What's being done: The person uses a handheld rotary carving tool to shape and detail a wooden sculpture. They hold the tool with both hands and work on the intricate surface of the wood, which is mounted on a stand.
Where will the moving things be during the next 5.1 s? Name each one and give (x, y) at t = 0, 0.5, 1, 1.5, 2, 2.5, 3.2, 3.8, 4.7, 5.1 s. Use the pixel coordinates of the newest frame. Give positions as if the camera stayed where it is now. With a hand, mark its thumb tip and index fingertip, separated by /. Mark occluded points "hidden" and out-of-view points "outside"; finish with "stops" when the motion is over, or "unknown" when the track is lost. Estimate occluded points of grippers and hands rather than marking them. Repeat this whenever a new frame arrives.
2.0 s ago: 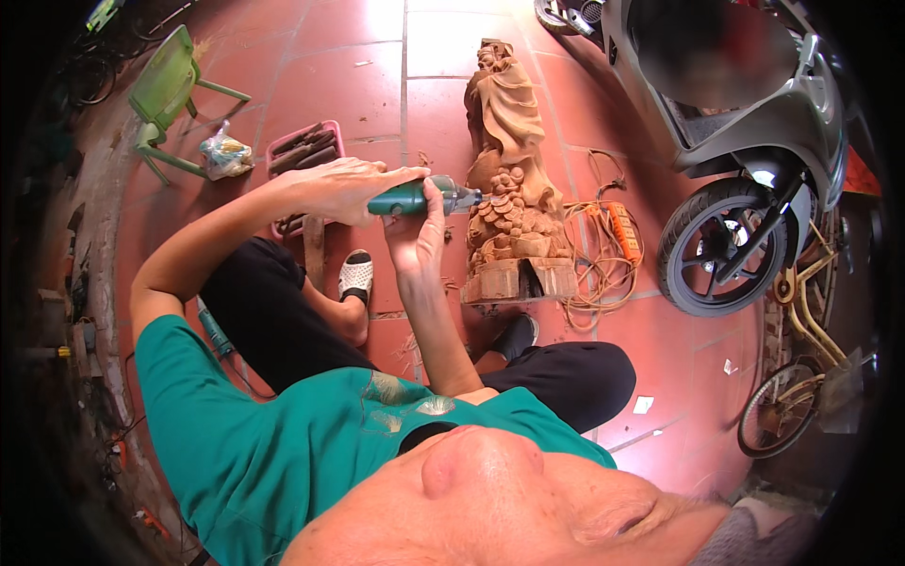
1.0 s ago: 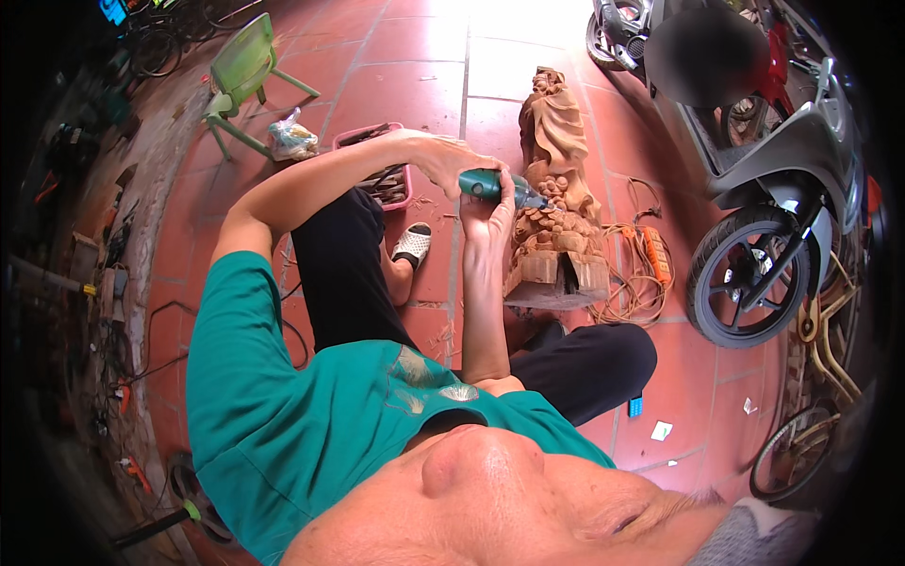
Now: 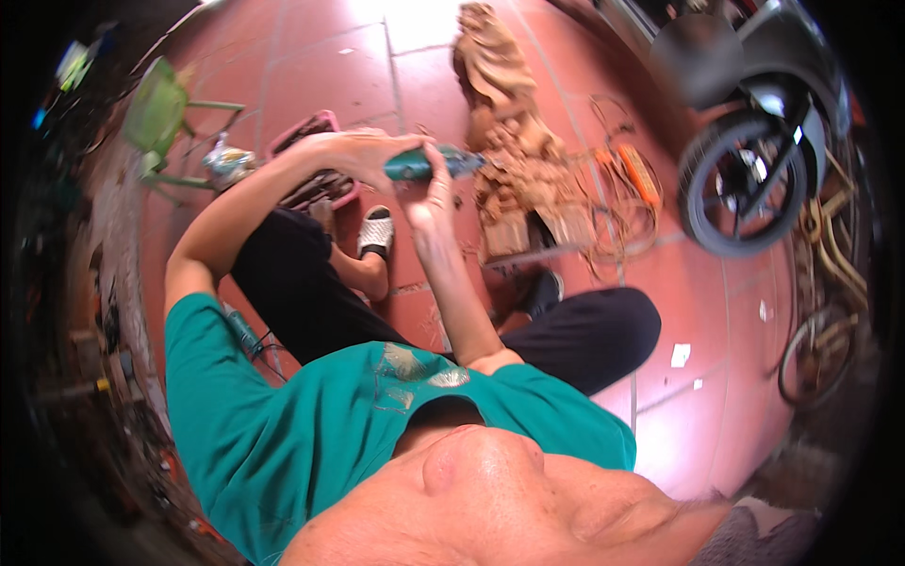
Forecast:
green rotary carving tool: (428, 164) (423, 166) (434, 166) (444, 163) (448, 158) (451, 155) (448, 156) (447, 157) (442, 162) (438, 164)
left hand: (389, 193)/(428, 144) (384, 189)/(425, 140) (392, 184)/(438, 136) (402, 180)/(448, 135) (411, 175)/(454, 132) (415, 173)/(455, 131) (410, 172)/(452, 131) (406, 173)/(449, 132) (401, 175)/(444, 135) (397, 178)/(444, 139)
right hand: (426, 145)/(425, 140) (420, 148)/(417, 143) (436, 147)/(428, 142) (447, 144)/(439, 139) (451, 140)/(445, 134) (455, 138)/(448, 134) (451, 139)/(444, 132) (449, 139)/(444, 134) (445, 145)/(438, 140) (443, 145)/(435, 140)

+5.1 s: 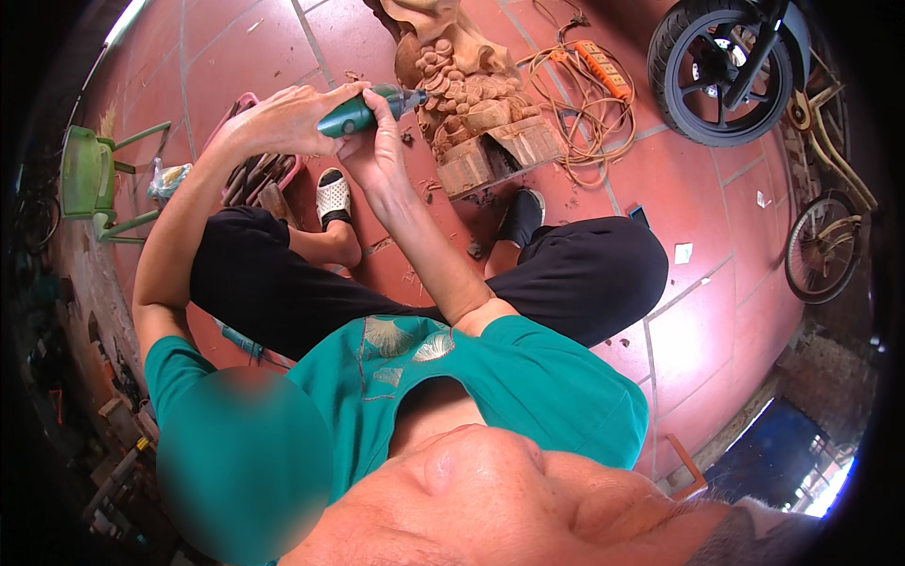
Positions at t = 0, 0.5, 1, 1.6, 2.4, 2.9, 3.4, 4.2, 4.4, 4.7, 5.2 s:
right hand: (366, 91)/(358, 87) (362, 93)/(355, 89) (372, 91)/(364, 85) (379, 92)/(370, 89) (379, 95)/(372, 90) (380, 97)/(370, 93) (383, 94)/(373, 92) (384, 95)/(375, 90) (380, 96)/(371, 93) (378, 95)/(370, 89) (385, 92)/(376, 87)

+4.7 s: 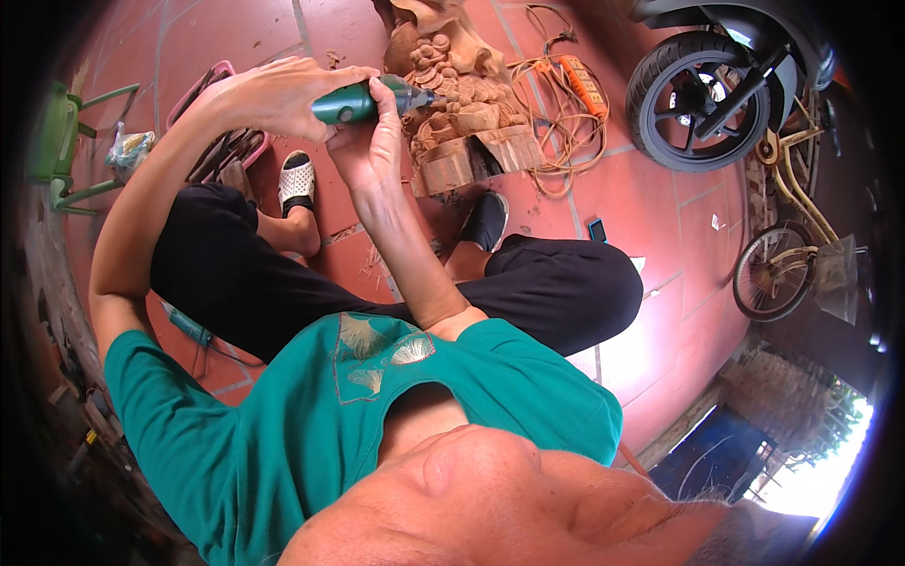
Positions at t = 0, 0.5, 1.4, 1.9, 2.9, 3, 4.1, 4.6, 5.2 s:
green rotary carving tool: (368, 102) (373, 100) (378, 96) (380, 98) (384, 92) (386, 92) (398, 81) stops
left hand: (317, 130)/(371, 71) (321, 125)/(376, 67) (335, 121)/(386, 66) (326, 123)/(392, 65) (333, 112)/(391, 58) (335, 111)/(393, 58) (371, 103)/(406, 56) stops
right hand: (373, 80)/(363, 73) (381, 79)/(370, 72) (388, 73)/(376, 67) (389, 75)/(376, 66) (393, 70)/(377, 62) (395, 69)/(379, 60) (409, 62)/(394, 54) stops

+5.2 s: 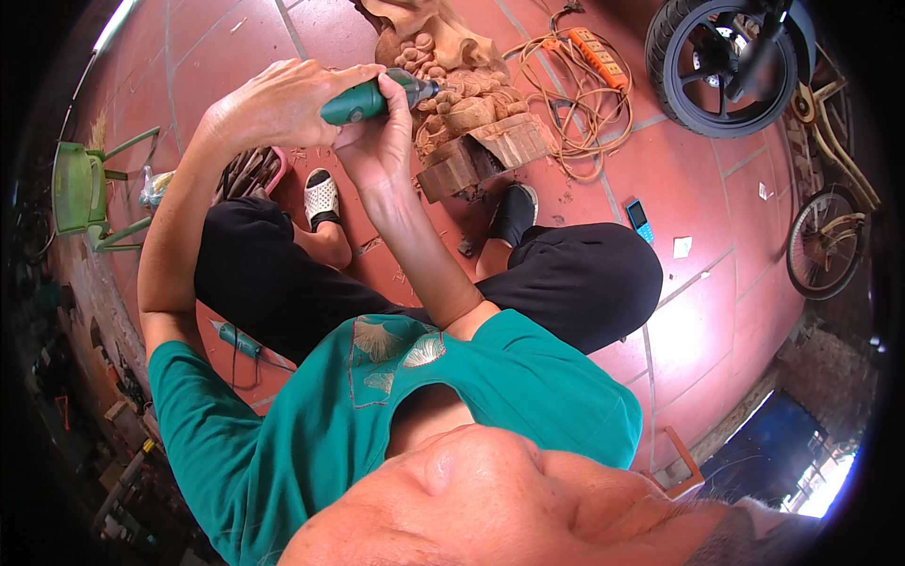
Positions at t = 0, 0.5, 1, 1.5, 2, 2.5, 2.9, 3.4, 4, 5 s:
left hand: (355, 126)/(376, 68) (352, 130)/(360, 87) (349, 130)/(362, 84) (320, 128)/(370, 68) (323, 127)/(376, 68) (324, 125)/(372, 65) (340, 123)/(372, 68) (325, 123)/(372, 62) (335, 118)/(379, 61) (349, 120)/(382, 63)

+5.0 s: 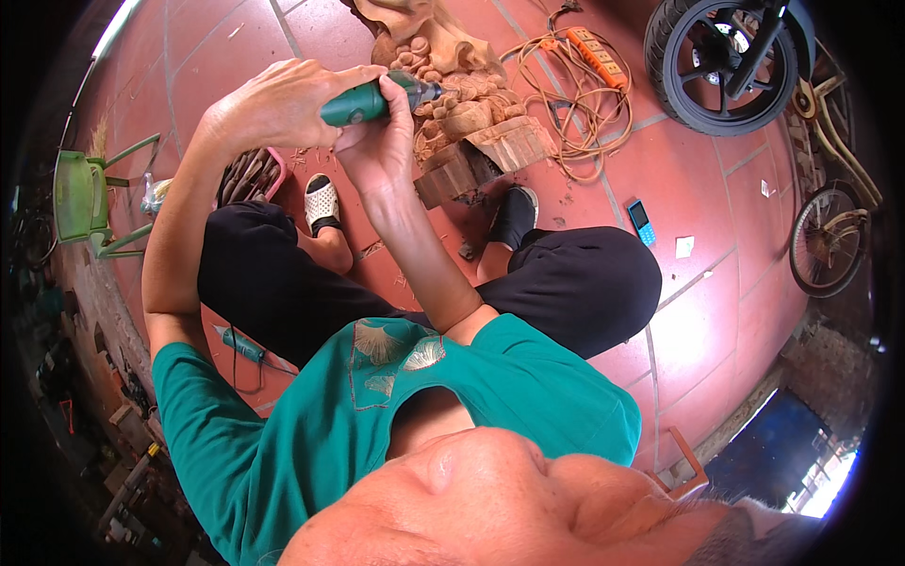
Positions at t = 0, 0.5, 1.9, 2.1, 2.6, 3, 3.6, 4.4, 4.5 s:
green rotary carving tool: (376, 99) (371, 102) (373, 78) (380, 77) stops
left hand: (345, 127)/(377, 69) (331, 127)/(375, 73) (322, 91)/(377, 46) (325, 90)/(383, 47) stops
right hand: (385, 78)/(371, 69) (380, 78)/(366, 72) (384, 57)/(362, 52) (392, 56)/(367, 50) stops

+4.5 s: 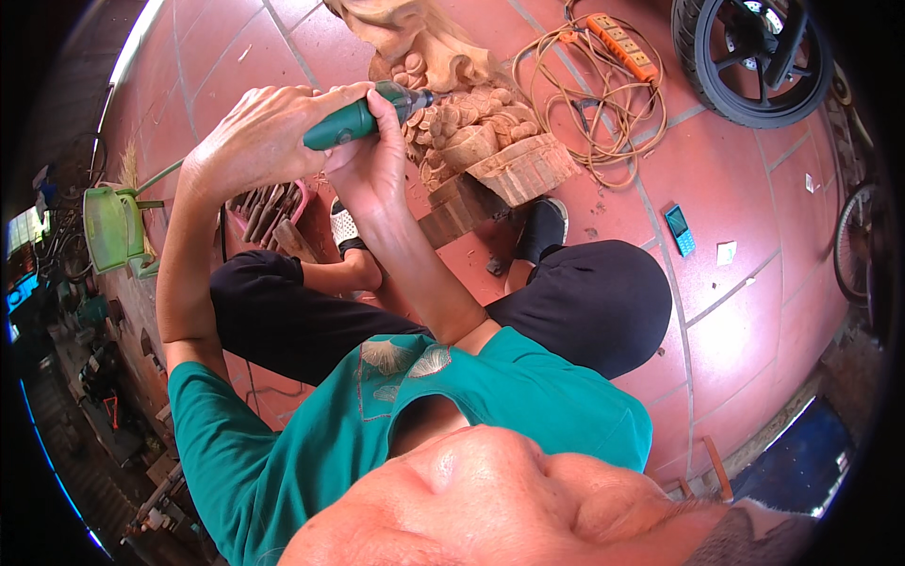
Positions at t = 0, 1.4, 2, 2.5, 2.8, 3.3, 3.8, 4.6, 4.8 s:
left hand: (314, 140)/(361, 87) (304, 151)/(354, 90) (308, 142)/(357, 86) (310, 144)/(363, 87) (335, 143)/(373, 85) (319, 145)/(362, 87) (306, 151)/(359, 90) (309, 157)/(360, 89) (310, 158)/(362, 90)

